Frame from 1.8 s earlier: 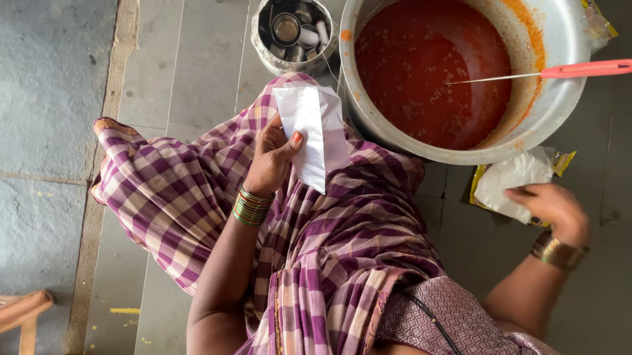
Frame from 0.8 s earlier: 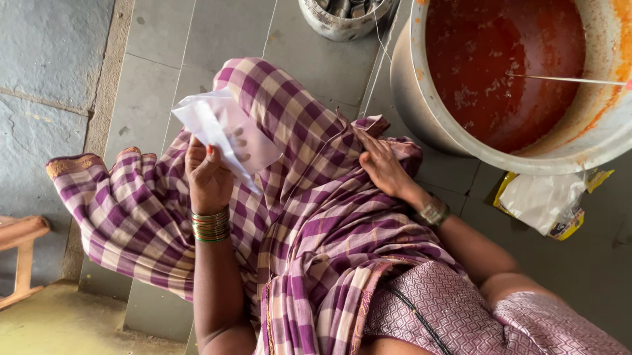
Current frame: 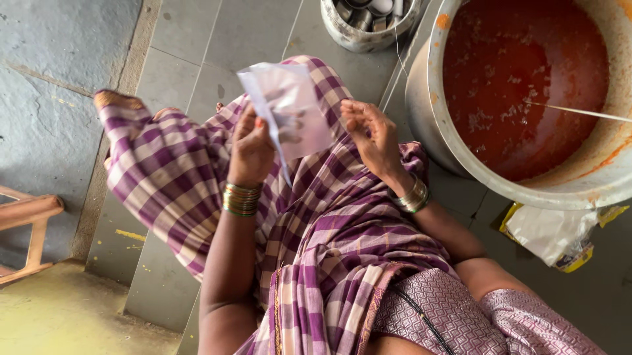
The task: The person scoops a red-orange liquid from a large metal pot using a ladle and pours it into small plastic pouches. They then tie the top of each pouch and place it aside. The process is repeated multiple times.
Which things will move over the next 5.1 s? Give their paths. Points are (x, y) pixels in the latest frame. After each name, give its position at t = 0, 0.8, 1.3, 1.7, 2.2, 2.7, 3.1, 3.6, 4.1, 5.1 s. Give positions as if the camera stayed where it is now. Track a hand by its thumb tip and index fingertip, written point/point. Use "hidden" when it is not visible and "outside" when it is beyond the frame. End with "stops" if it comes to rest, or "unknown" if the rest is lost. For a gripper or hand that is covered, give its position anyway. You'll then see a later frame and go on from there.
small clear plastic pouch: (286, 110) (337, 103) (346, 94) (337, 86) (362, 87) (369, 97) (403, 149) (408, 140) (480, 218) (357, 115)
steel ladle with pink handle: (597, 114) (597, 114) (597, 114) (597, 114) (597, 114) (597, 114) (597, 114) (597, 114) (629, 99) (598, 82)
left hand: (263, 125)/(274, 97) (296, 101)/(300, 102) (331, 114)/(323, 115) (332, 105)/(320, 121) (336, 118)/(333, 105) (337, 123)/(332, 117) (344, 142)/(348, 126) (366, 148)/(383, 156) (414, 214)/(455, 204) (334, 112)/(337, 95)
right hand: (352, 123)/(347, 105) (385, 112)/(397, 99) (333, 138)/(342, 122) (365, 119)/(363, 114) (382, 114)/(389, 113) (411, 123)/(422, 109) (457, 148)/(455, 123) (452, 152)/(460, 148) outside outside

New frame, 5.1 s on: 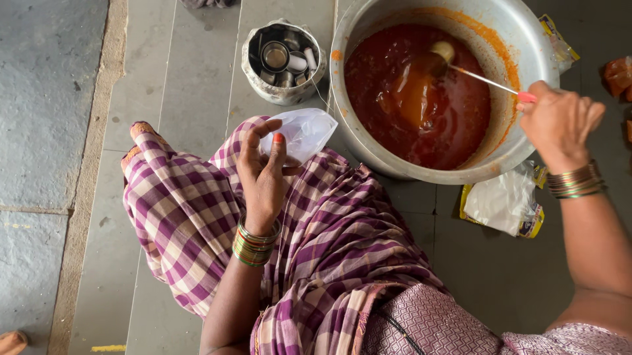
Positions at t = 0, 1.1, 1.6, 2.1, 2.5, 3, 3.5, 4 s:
small clear plastic pouch: (299, 135) (304, 122) (316, 107) (324, 104) (322, 106) (322, 107) (351, 87) (399, 75)
steel ladle with pink handle: (492, 83) (437, 141) (447, 133) (451, 119) (453, 116) (464, 114) (460, 129) (543, 97)
left hand: (280, 135)/(280, 123) (279, 125)/(282, 114) (301, 114)/(294, 98) (314, 111)/(303, 95) (312, 111)/(303, 96) (312, 111)/(302, 97) (349, 108)/(330, 71) (395, 92)/(381, 56)
right hand: (527, 105)/(534, 105) (461, 148)/(464, 142) (484, 151)/(491, 142) (486, 141)/(495, 137) (489, 143)/(496, 135) (496, 137)/(508, 130) (503, 154)/(504, 147) (605, 150)/(598, 142)

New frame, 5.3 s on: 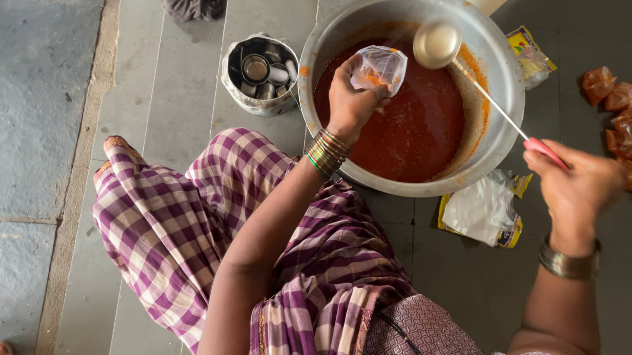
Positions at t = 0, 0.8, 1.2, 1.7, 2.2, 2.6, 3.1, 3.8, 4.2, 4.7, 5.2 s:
small clear plastic pouch: (378, 70) (373, 75) (377, 79) (376, 81) (388, 65) (368, 72) (222, 113) (206, 138) (203, 142) (205, 137) (195, 141)
steel ladle with pink handle: (494, 105) (475, 123) (498, 95) (504, 97) (471, 127) (449, 137) (447, 144) stops
left hand: (384, 90)/(360, 58) (379, 91)/(358, 60) (381, 95)/(361, 66) (381, 97)/(361, 66) (389, 85)/(376, 44) (362, 90)/(354, 40) (216, 132)/(205, 86) (179, 151)/(181, 133) (164, 157)/(170, 138) (184, 140)/(185, 138) (172, 139)/(174, 135)
right hand: (527, 155)/(539, 145) (527, 164)/(527, 152) (548, 147)/(553, 135) (542, 150)/(560, 132) (505, 156)/(510, 151) (458, 155)/(469, 136) (278, 100)/(282, 87) (219, 111)/(220, 111) (222, 111)/(220, 109) (216, 111)/(217, 107) (202, 121)/(202, 116)

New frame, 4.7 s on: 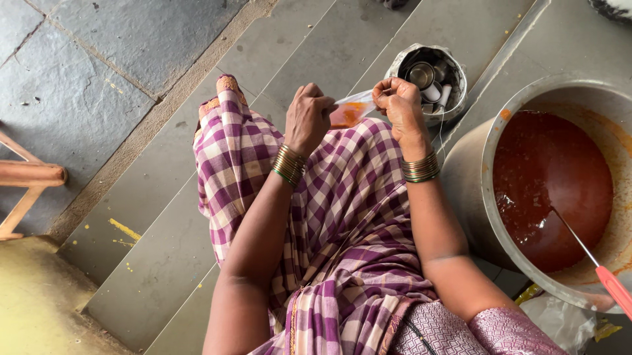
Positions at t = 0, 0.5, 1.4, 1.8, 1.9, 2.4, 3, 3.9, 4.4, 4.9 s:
small clear plastic pouch: (350, 111) (341, 110) (351, 116) (355, 131) (359, 130) (354, 121) (351, 116) (368, 136) (362, 129) (334, 117)
thin white thread: (441, 138) (441, 138) (441, 138) (441, 138) (441, 138) (441, 138) (425, 101) (375, 104) (381, 104) (374, 101)
left hand: (333, 104)/(334, 103) (325, 99)/(329, 95) (345, 108)/(354, 77) (356, 118)/(372, 95) (357, 117)/(374, 96) (359, 116)/(356, 123) (350, 110)/(351, 122) (376, 134)/(380, 114) (371, 123)/(371, 120) (338, 107)/(344, 110)
right hand: (372, 94)/(375, 91) (357, 96)/(360, 92) (366, 105)/(360, 97) (360, 104)/(358, 104) (358, 103)/(359, 102) (383, 119)/(398, 107) (412, 105)/(417, 89) (389, 95)/(383, 84) (387, 105)/(382, 96) (403, 96)/(396, 104)

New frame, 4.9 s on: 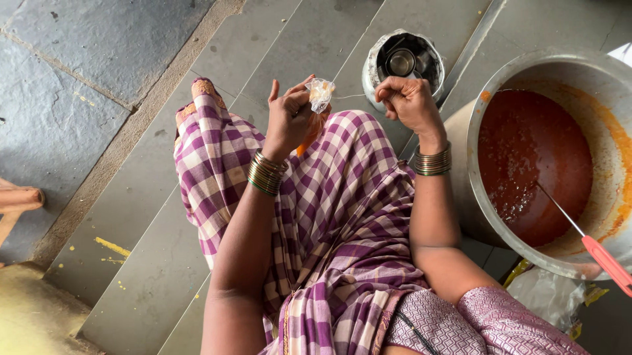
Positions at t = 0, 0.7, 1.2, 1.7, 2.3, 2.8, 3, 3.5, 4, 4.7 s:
small clear plastic pouch: (314, 114) (306, 130) (331, 136) (274, 63) (304, 85) (325, 102) (346, 166) (339, 167) (357, 157) (387, 158)
thin white thread: (351, 96) (353, 68) (315, 101) (305, 138) (319, 181) hidden hidden hidden hidden hidden
left hand: (317, 104)/(323, 106) (303, 121)/(303, 129) (325, 129)/(320, 133) (283, 74)/(281, 74) (321, 117)/(320, 124) (330, 136)/(330, 139) (325, 157)/(327, 159) (324, 152)/(329, 154) (339, 154)/(340, 153) (357, 162)/(358, 158)
right hand: (380, 88)/(374, 96) (369, 49)/(365, 56) (331, 85)/(327, 91) (336, 150)/(324, 154) (338, 180)/(338, 187) (338, 176)/(332, 179) (379, 141)/(371, 150) (380, 143)/(379, 150) (395, 146)/(388, 148) (346, 177)/(345, 179)

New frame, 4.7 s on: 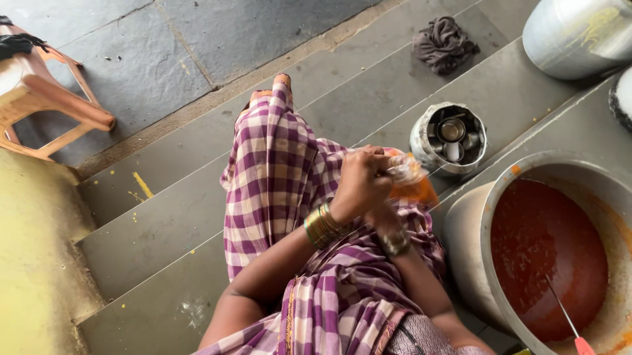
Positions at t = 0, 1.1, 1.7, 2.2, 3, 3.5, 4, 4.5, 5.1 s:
small clear plastic pouch: (410, 180) (373, 175) (389, 150) (410, 181) (391, 166) (410, 195) (411, 209) (386, 209) (366, 152)
left hand: (383, 174)/(385, 171) (361, 171)/(363, 177) (368, 173)/(378, 170) (370, 178)/(374, 180) (375, 179)/(385, 175) (381, 184)/(386, 185) (376, 188)/(381, 188) (370, 187)/(375, 186) (365, 175)/(376, 168)
right hand: (364, 196)/(363, 198) (408, 193)/(396, 193) (373, 201)/(367, 206) (373, 197)/(372, 197) (371, 207)/(368, 209) (383, 198)/(377, 196) (390, 195)/(383, 194) (403, 190)/(398, 192) (387, 210)/(385, 215)

